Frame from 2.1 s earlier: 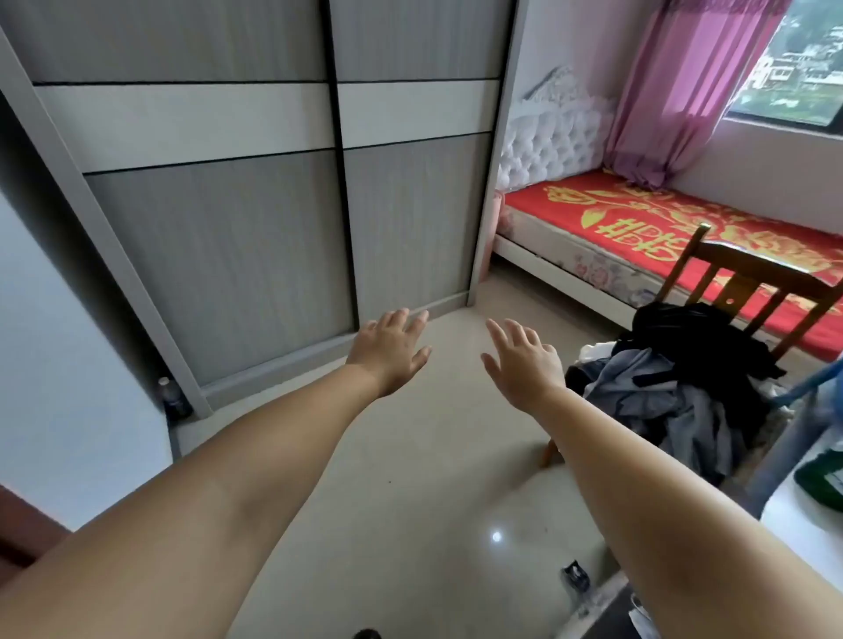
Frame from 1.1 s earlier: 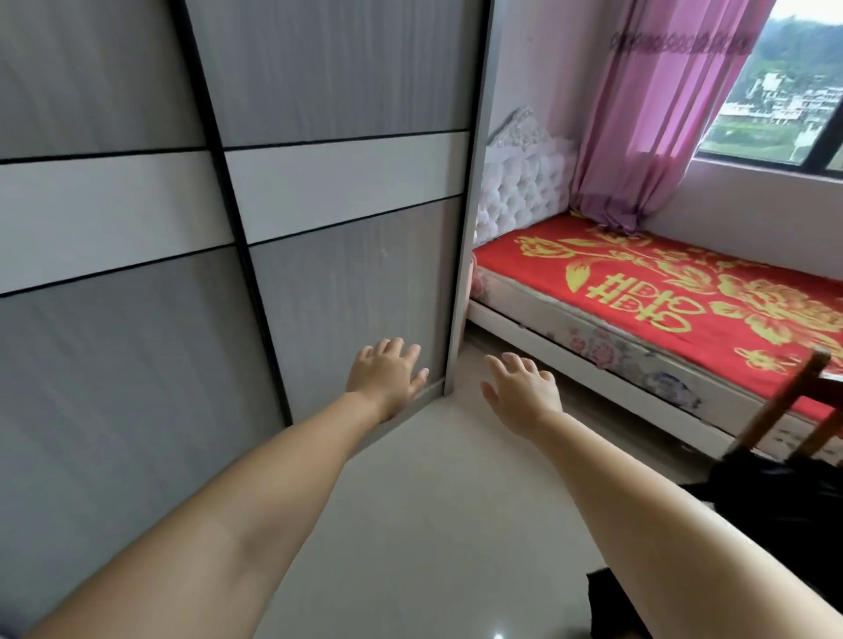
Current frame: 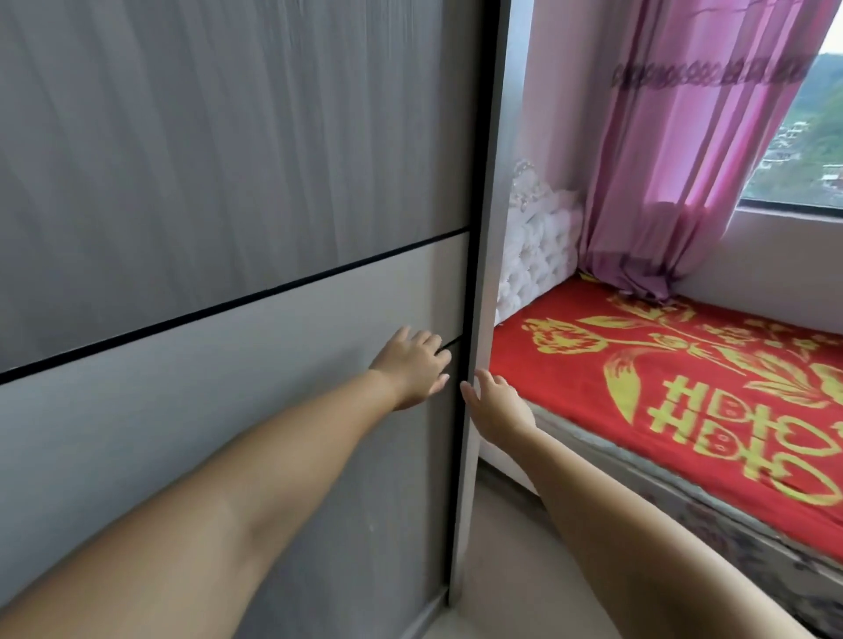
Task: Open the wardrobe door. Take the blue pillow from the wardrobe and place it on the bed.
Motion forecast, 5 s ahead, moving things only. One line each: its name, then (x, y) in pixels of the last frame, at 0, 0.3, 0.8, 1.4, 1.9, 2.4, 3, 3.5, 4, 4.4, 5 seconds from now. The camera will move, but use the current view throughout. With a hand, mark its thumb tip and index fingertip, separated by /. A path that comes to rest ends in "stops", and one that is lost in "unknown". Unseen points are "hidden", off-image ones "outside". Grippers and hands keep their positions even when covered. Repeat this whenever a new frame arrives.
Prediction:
grey sliding wardrobe door with white stripe: (263, 303) (263, 303) (260, 302) (206, 333) outside outside hidden outside hidden hidden hidden
left hand: (446, 371)/(436, 353) (456, 303)/(470, 288) (455, 296)/(469, 280) (410, 304)/(418, 292) (242, 372)/(244, 373) outside outside (239, 568)/(243, 539) (261, 514)/(249, 488) (223, 525)/(199, 495) (224, 547)/(221, 557)
right hand: (464, 380)/(476, 370) (447, 335)/(467, 322) (445, 321)/(468, 320) (405, 342)/(426, 337) (251, 438)/(269, 425) outside/(36, 617) outside (299, 516)/(290, 474) (302, 480)/(296, 458) (280, 483)/(274, 455) (305, 498)/(305, 494)

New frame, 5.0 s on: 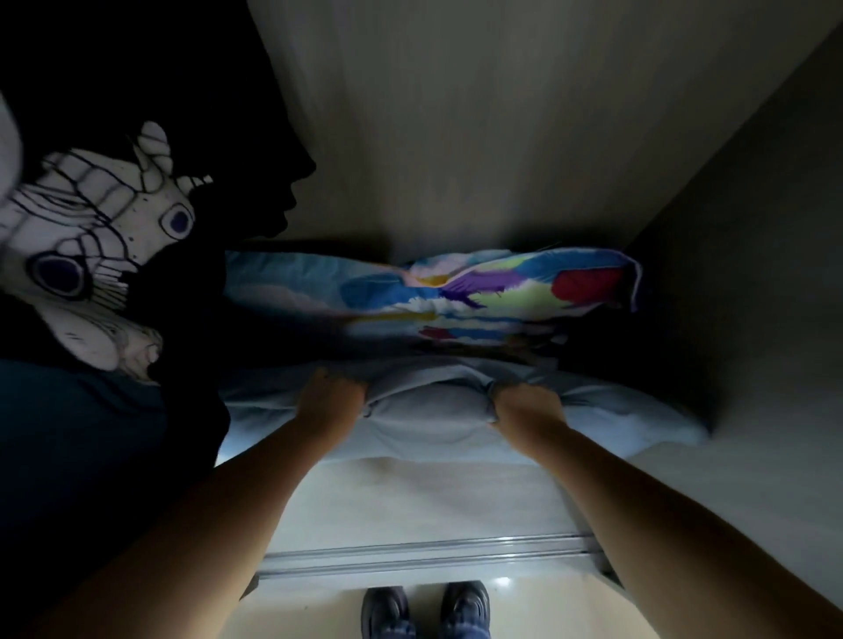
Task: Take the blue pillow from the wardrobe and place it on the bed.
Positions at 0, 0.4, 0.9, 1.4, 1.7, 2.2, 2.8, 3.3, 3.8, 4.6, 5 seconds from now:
plain blue pillow: (441, 415) (456, 488) outside hidden hidden hidden hidden hidden hidden outside outside
left hand: (352, 396)/(346, 398) (370, 367)/(385, 357) outside unknown
right hand: (491, 403)/(494, 387) (541, 522)/(554, 496) unknown

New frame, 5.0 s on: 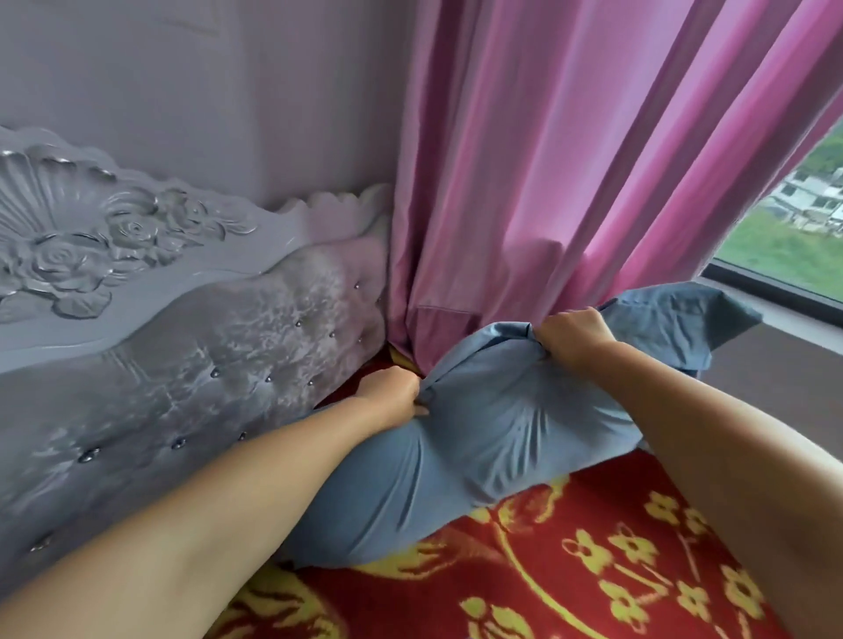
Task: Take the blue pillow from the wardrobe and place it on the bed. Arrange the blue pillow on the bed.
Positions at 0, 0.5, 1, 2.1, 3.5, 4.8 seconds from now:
plain blue pillow: (481, 428) (428, 401) (395, 398) (414, 404) stops
left hand: (427, 411)/(405, 403) (396, 357)/(383, 351) (360, 428)/(340, 412) (376, 410)/(344, 395) (396, 291)/(383, 275) (417, 403)/(406, 367)
right hand: (545, 338)/(542, 340) (459, 317)/(449, 309) (416, 388)/(413, 371) (427, 401)/(421, 379) (478, 296)/(476, 275) (490, 402)/(497, 374)

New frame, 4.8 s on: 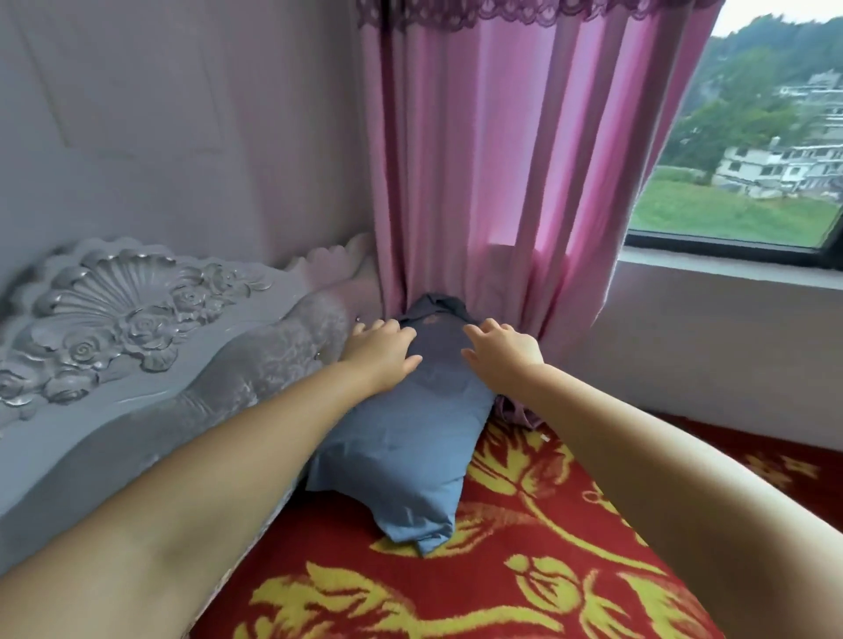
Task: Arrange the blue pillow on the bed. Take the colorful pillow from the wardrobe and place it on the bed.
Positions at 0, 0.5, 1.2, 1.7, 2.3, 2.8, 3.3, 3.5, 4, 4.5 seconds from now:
left hand: (418, 354)/(407, 337) (639, 413)/(612, 386) (689, 495)/(650, 465) (499, 471)/(472, 441) outside outside outside unknown
right hand: (468, 346)/(471, 329) (731, 418)/(714, 403) (740, 495)/(732, 473) (588, 484)/(594, 456) (711, 628)/(685, 575) outside outside outside unknown

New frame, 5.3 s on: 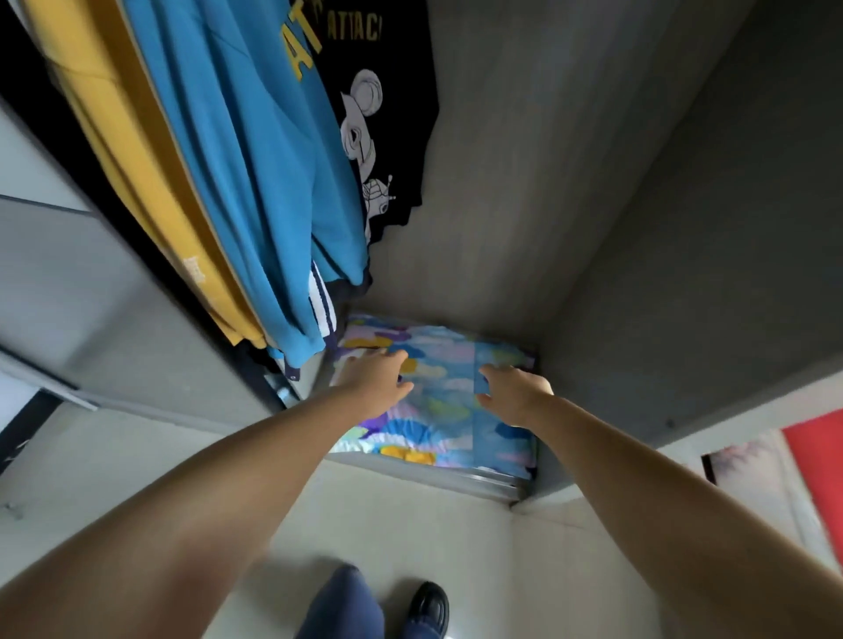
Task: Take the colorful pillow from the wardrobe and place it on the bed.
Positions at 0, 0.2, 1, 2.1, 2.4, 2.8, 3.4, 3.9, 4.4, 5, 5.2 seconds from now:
colorful feather-patterned pillow: (435, 399) (435, 399) (435, 399) (427, 389) (432, 379) (454, 375) (542, 624) outside outside outside outside
left hand: (410, 380)/(400, 359) (421, 343)/(420, 322) (419, 358)/(421, 326) (410, 360)/(402, 351) (416, 353)/(409, 345) (432, 333)/(432, 329) (538, 557)/(541, 537) outside outside outside outside
right hand: (478, 391)/(488, 374) (469, 345)/(480, 328) (444, 349)/(447, 326) (446, 358)/(455, 343) (459, 366)/(469, 363) (480, 373)/(491, 377) outside outside outside outside outside

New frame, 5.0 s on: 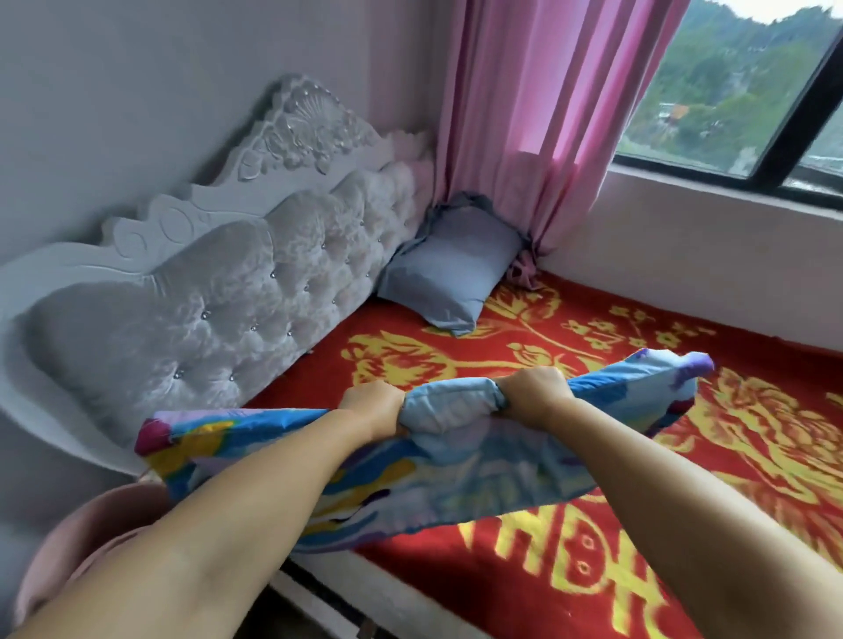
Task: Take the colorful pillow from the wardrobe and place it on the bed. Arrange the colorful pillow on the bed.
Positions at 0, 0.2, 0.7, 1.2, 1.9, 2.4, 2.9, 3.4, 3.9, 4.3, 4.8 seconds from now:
colorful feather-patterned pillow: (448, 461) (411, 397) (387, 308) (384, 413) (396, 425) (375, 373) stops
left hand: (413, 428)/(399, 422) (385, 373)/(370, 368) (373, 313)/(374, 301) (425, 451)/(443, 428) (370, 376)/(354, 372) (338, 329)/(327, 333) (318, 356)/(299, 360) (348, 322)/(345, 315) (386, 275)/(382, 260) (379, 301)/(368, 282) (294, 470)/(264, 439)
right hand: (492, 396)/(495, 393) (446, 337)/(445, 335) (425, 290)/(420, 278) (465, 436)/(468, 421) (442, 439)/(457, 454) (428, 370)/(438, 370) (396, 408)/(408, 412) (394, 350)/(408, 340) (428, 299)/(433, 284) (446, 304)/(444, 285) (396, 430)/(382, 396)

